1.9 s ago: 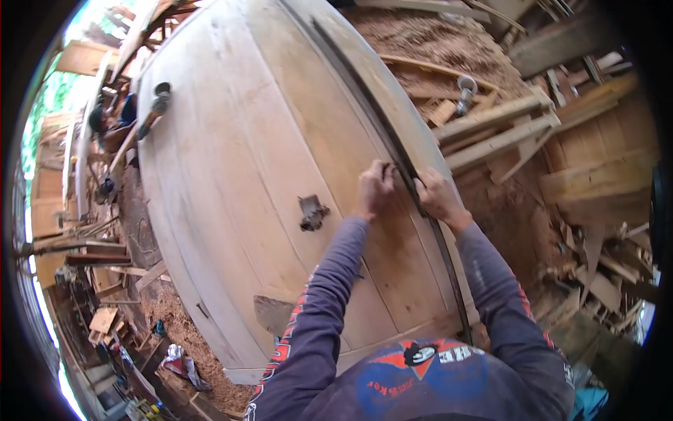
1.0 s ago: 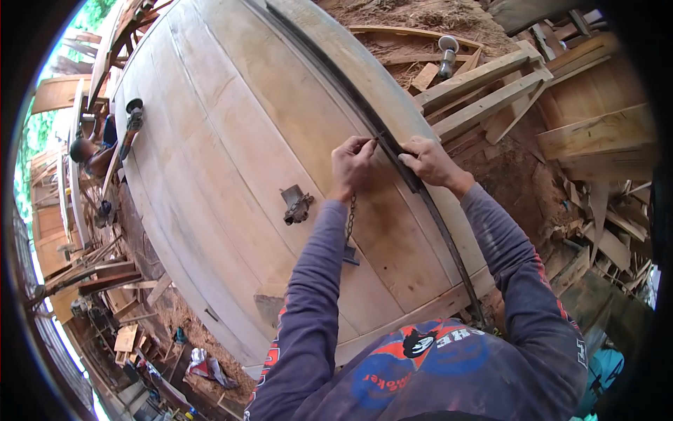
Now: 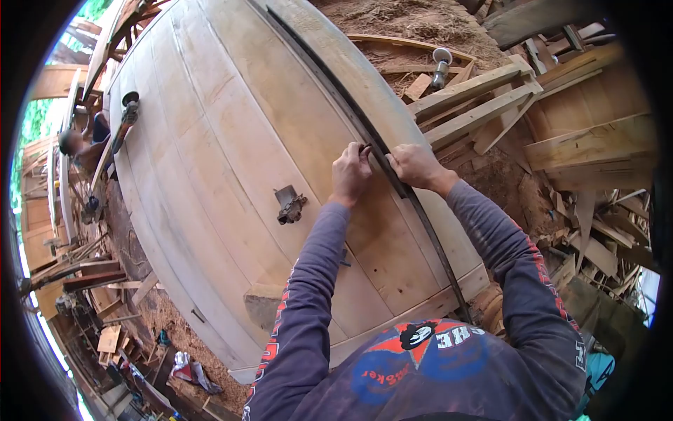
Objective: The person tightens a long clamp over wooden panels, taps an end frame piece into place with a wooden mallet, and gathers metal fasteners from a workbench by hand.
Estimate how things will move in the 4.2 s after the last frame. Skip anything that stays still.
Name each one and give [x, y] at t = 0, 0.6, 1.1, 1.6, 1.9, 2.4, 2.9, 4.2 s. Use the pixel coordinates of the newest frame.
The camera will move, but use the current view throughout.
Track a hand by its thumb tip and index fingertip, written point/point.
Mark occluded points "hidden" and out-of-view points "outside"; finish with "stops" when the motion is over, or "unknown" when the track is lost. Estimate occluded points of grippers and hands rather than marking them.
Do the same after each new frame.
long steel bar clamp: [372, 142] [378, 144] [377, 145] [382, 146] [380, 145] [378, 145] [383, 145] [367, 167]
metal clamp jaw with chain and pin: [345, 258] [341, 248] [340, 248] [343, 246] [342, 247] [343, 251] [343, 242] [426, 192]
left hand: [367, 148]/[362, 149] [354, 159]/[350, 144] [365, 148]/[355, 157] [367, 148]/[357, 154] [365, 151]/[354, 152] [363, 151]/[360, 153] [370, 142]/[367, 144] [410, 207]/[402, 175]
right hand: [389, 157]/[397, 161] [386, 184]/[400, 161] [397, 183]/[399, 159] [400, 185]/[401, 161] [399, 183]/[399, 159] [393, 181]/[403, 167] [391, 190]/[405, 167] [447, 183]/[439, 184]

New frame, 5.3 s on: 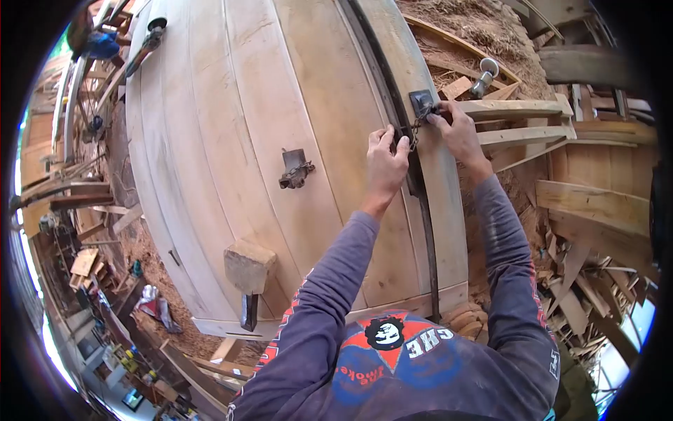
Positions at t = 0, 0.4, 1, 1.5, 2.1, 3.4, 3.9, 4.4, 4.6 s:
long steel bar clamp: [401, 118] [397, 125] [396, 124] [381, 84] stops
metal clamp jaw with chain and pin: [296, 168] [296, 168] [296, 168] [296, 168] [299, 177] [260, 169] stops
dark metal bolt: [175, 258] [175, 258] [175, 258] [175, 258] [175, 258] [174, 257] [229, 212] [347, 227] [360, 217]
left hand: [405, 138]/[390, 127] [402, 139]/[390, 128] [402, 139]/[388, 127] [352, 231]/[348, 222] [289, 189]/[297, 170] [179, 260]/[179, 262] [226, 231]/[225, 214] [339, 236]/[338, 220] [305, 205]/[288, 174]
right hand: [432, 116]/[437, 106] [433, 125]/[430, 105] [425, 127]/[420, 110] [356, 170]/[349, 147] [295, 213]/[283, 162] [323, 182]/[324, 177] [314, 200]/[316, 185] [355, 216]/[359, 203] [364, 200]/[370, 196]

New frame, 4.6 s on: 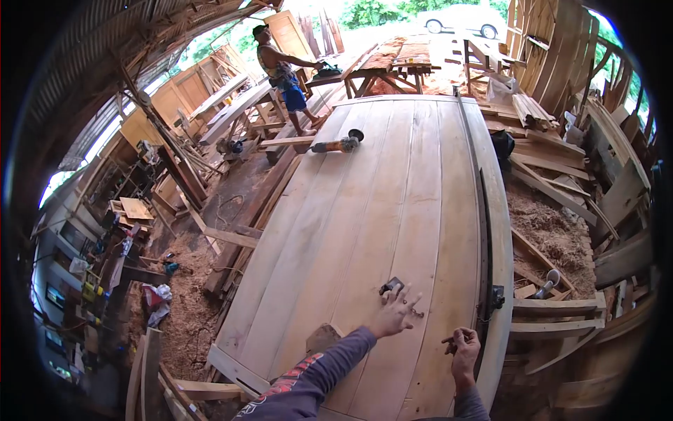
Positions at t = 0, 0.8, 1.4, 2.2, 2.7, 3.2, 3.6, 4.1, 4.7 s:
metal clamp jaw with chain and pin: [392, 287] [431, 248] [466, 197] stops
dark metal bolt: [449, 340] [484, 255] [496, 207] [492, 204] [499, 209] [500, 209] [497, 207] stops
left hand: [415, 323]/[418, 299] [440, 254]/[431, 242] [470, 197]/[469, 195] [490, 220]/[480, 228] [488, 221]/[480, 227] [484, 221]/[478, 227] [496, 218]/[482, 214] [494, 231]/[482, 218] [491, 218]/[486, 215]
right hand: [457, 330]/[458, 331] [526, 271]/[524, 272] [497, 204]/[501, 205] [495, 203]/[500, 205] [492, 206]/[500, 208] [492, 206]/[499, 208] [493, 207]/[497, 205] stops

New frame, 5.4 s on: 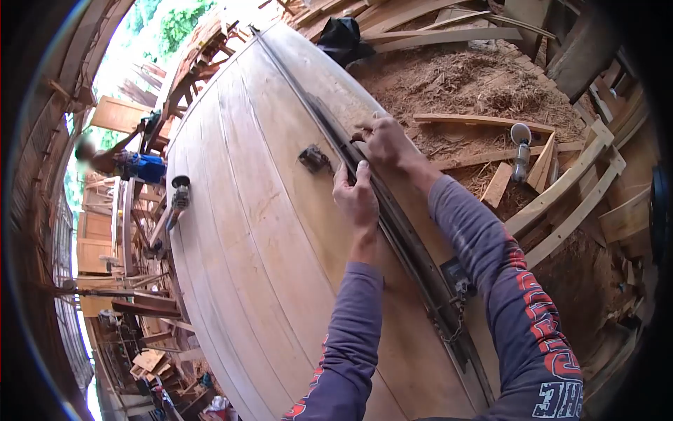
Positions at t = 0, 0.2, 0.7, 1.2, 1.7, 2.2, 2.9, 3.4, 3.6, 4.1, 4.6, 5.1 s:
long steel bar clamp: [408, 247] [411, 246] [414, 251] [422, 247] [430, 253] [421, 256] stops
metal clamp jaw with chain and pin: [313, 159] [313, 159] [313, 159] [313, 159] [313, 159] [313, 159] [310, 169] [310, 157] [313, 159] [294, 160] [315, 153] [317, 147]
dark metal bolt: [352, 141] [347, 143] [354, 141] [354, 140] [340, 147] stops
left hand: [360, 163]/[359, 158] [359, 163]/[357, 157] [359, 163]/[356, 158] [365, 165]/[347, 156] [360, 166]/[354, 160] [321, 165]/[289, 159] [312, 161]/[293, 153] [314, 154]/[304, 143] [319, 161]/[310, 147] [295, 158]/[268, 146] [319, 163]/[303, 143] [330, 165]/[313, 146]

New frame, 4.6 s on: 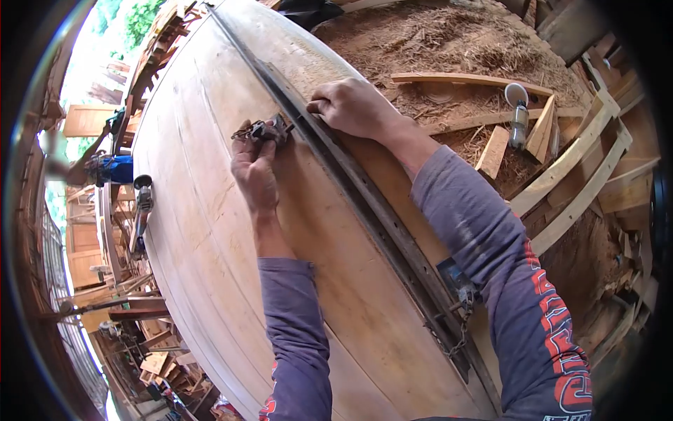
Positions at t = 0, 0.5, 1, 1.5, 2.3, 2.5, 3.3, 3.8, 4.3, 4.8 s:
long steel bar clamp: [400, 247] [400, 247] [400, 247] [400, 247] [400, 247] [400, 247] [445, 342] [434, 312] [420, 281] [401, 281]
metal clamp jaw with chain and pin: [268, 131] [268, 122] [269, 122] [263, 117] [272, 126] [272, 126] [272, 126] [272, 126] [272, 126] [281, 137]
left hand: [271, 142]/[250, 121] [285, 144]/[262, 123] [277, 136]/[266, 129] [274, 131]/[272, 129] [404, 374]/[383, 352] outside/[473, 420] outside outside [328, 124]/[240, 146] [316, 99]/[279, 105]
right hand: [317, 102]/[316, 98] [323, 105]/[317, 101] [320, 105]/[314, 102] [318, 104]/[311, 101] [577, 403]/[580, 394] outside outside outside outside outside

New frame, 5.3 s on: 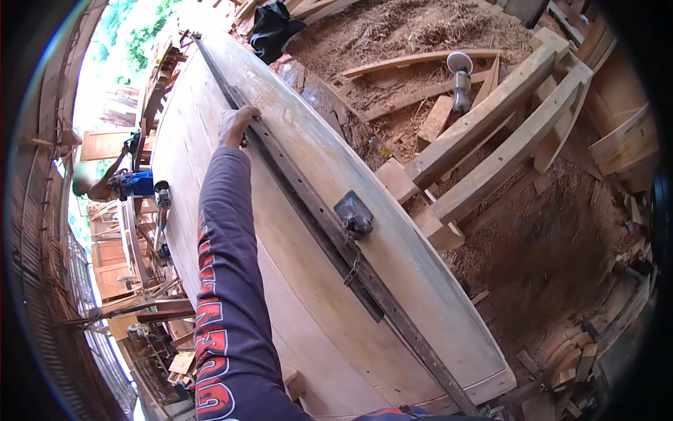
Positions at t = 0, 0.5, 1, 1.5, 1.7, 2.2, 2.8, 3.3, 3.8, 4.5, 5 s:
long steel bar clamp: [328, 229] [340, 240] [344, 209] [344, 209] [344, 209] [344, 209] [344, 209] [344, 209] [374, 268] [374, 279] [360, 254]
metal clamp jaw with chain and pin: [243, 140] [225, 128] [228, 132] [228, 132] [226, 132] [226, 132] [231, 129] [236, 129] stops
left hand: [256, 113]/[243, 119] [253, 112]/[230, 119] [236, 145]/[208, 147] [240, 155]/[233, 156] [231, 142]/[230, 137] [232, 142]/[229, 137] [234, 147]/[229, 134] [239, 168]/[224, 165] [411, 357]/[383, 324] [425, 346]/[401, 320] [421, 357]/[388, 331]
right hand: [493, 412]/[505, 406] [491, 412]/[498, 410] [592, 336]/[595, 327] [276, 70]/[274, 73] [259, 51]/[259, 58] [236, 67]/[241, 66] [268, 60]/[271, 66] [543, 338]/[545, 328] outside outside outside/[500, 419]

